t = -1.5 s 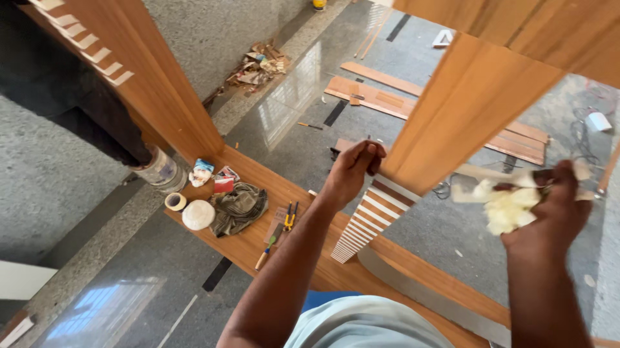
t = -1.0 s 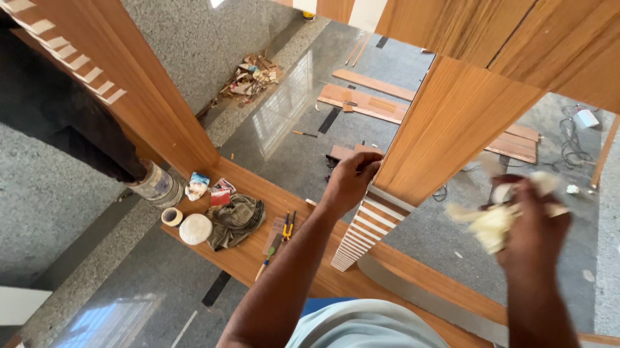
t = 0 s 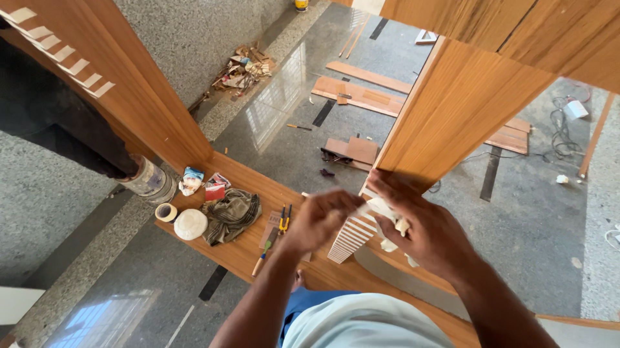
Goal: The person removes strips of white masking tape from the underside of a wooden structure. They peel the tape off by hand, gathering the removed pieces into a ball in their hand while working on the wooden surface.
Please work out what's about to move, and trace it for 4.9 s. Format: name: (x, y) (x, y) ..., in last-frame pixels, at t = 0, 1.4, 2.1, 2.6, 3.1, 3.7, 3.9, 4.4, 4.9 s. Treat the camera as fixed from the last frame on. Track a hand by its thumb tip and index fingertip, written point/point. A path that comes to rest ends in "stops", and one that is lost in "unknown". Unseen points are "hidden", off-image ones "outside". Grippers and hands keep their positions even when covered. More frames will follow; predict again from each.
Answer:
crumpled ball of masking tape: (395, 230) (417, 218) (418, 233) (412, 215) (422, 244) (410, 240) (397, 232) (390, 230) (387, 233)
strip of white masking tape: hidden (383, 193) (383, 193) (383, 193) (381, 194) (334, 187) (331, 157) (321, 156) (315, 145)
left hand: (347, 211)/(358, 209) (362, 158)/(371, 154) (362, 162)/(369, 156) (362, 163)/(369, 156) (363, 179)/(360, 179) (327, 185)/(321, 199) (320, 152)/(317, 163) (310, 154)/(319, 146) (314, 145)/(325, 147)
right hand: (376, 224)/(375, 187) (424, 185)/(421, 183) (417, 193)/(415, 192) (413, 180)/(410, 183) (422, 216)/(414, 211) (423, 197)/(416, 199) (410, 194)/(403, 196) (401, 192)/(395, 201) (392, 192)/(388, 200)

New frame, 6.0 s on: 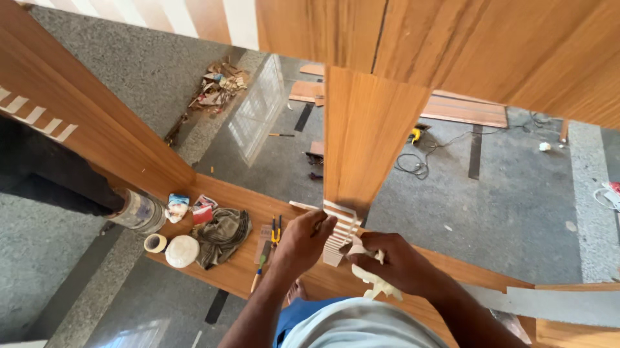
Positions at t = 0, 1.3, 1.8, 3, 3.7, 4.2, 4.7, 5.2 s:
crumpled ball of masking tape: (376, 278) (301, 248) (304, 245) (312, 257) (314, 262) (252, 230) (310, 234) (303, 230)
left hand: (342, 217)/(337, 223) (286, 215)/(302, 222) (302, 216)/(305, 212) (315, 231)/(315, 234) (319, 236)/(322, 240) (256, 210)/(261, 216) (322, 222)/(317, 219) (306, 215)/(303, 213)
right hand: (350, 265)/(356, 262) (354, 268)/(342, 241) (368, 201)/(362, 198) (366, 241)/(362, 243) (351, 260)/(350, 255) (362, 225)/(356, 224) stops

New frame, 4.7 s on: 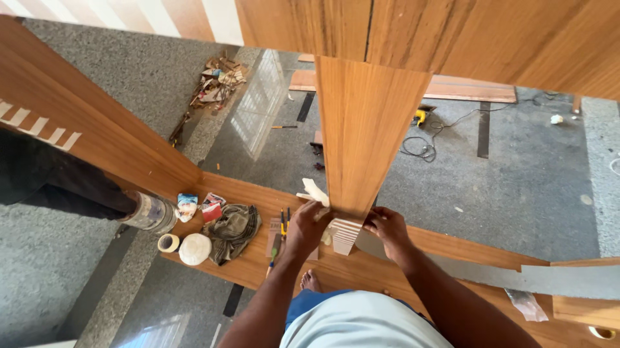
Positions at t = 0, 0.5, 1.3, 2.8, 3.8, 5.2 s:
crumpled ball of masking tape: (322, 224) (315, 221) (320, 253) (330, 267) (337, 273) (356, 275)
left hand: (333, 212)/(328, 209) (316, 206)/(313, 204) (333, 225)/(331, 238) (320, 234)/(337, 256) (269, 204)/(277, 214) (333, 220)/(336, 220)
right hand: (370, 214)/(366, 213) (373, 215)/(368, 216) (366, 239)/(365, 239) (328, 242)/(329, 231) (332, 248)/(321, 256) (358, 253)/(349, 257)

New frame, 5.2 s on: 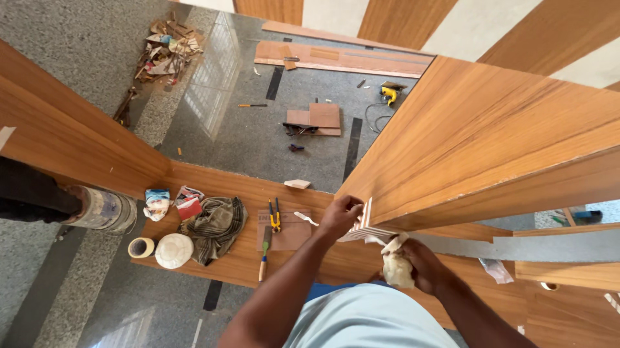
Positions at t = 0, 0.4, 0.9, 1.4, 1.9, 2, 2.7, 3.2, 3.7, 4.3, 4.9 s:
crumpled ball of masking tape: (397, 267) (394, 274) (388, 275) (401, 272) (426, 214) (434, 211) (394, 235) (399, 238) (406, 263) (412, 240) (453, 192)
left hand: (361, 210)/(362, 209) (364, 201)/(366, 205) (358, 217)/(358, 217) (387, 274)/(392, 272) (349, 207)/(349, 212) (350, 203)/(353, 210) (349, 200)/(349, 200) (355, 206)/(354, 204) (342, 231)/(346, 236) (347, 219)/(345, 224) (366, 157)/(369, 162)
right hand: (396, 243)/(386, 249) (397, 251)/(392, 255) (393, 265)/(389, 275) (386, 241)/(389, 237) (439, 198)/(429, 196) (452, 196)/(443, 193) (388, 211)/(384, 211) (394, 216)/(392, 215) (388, 234)/(388, 238) (405, 211)/(407, 209) (467, 144)/(459, 139)

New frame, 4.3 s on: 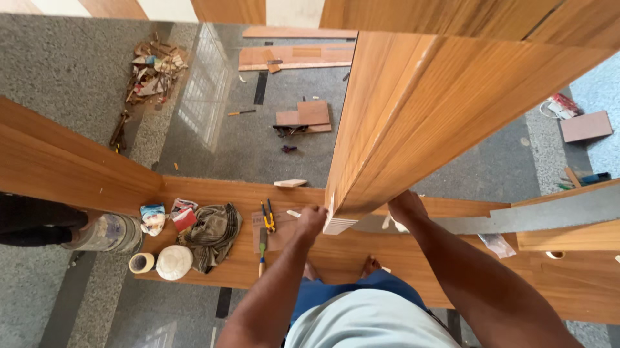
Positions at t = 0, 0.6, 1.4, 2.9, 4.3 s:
crumpled ball of masking tape: (397, 222) (426, 169) (465, 219) (211, 70) (195, 92)
left hand: (331, 210)/(331, 215) (333, 146)/(341, 151) (256, 64)/outside (147, 47)/(136, 34) (105, 47)/(93, 35)
right hand: (386, 194)/(390, 192) (431, 120)/(426, 115) (462, 170)/(442, 162) outside outside/(138, 25)

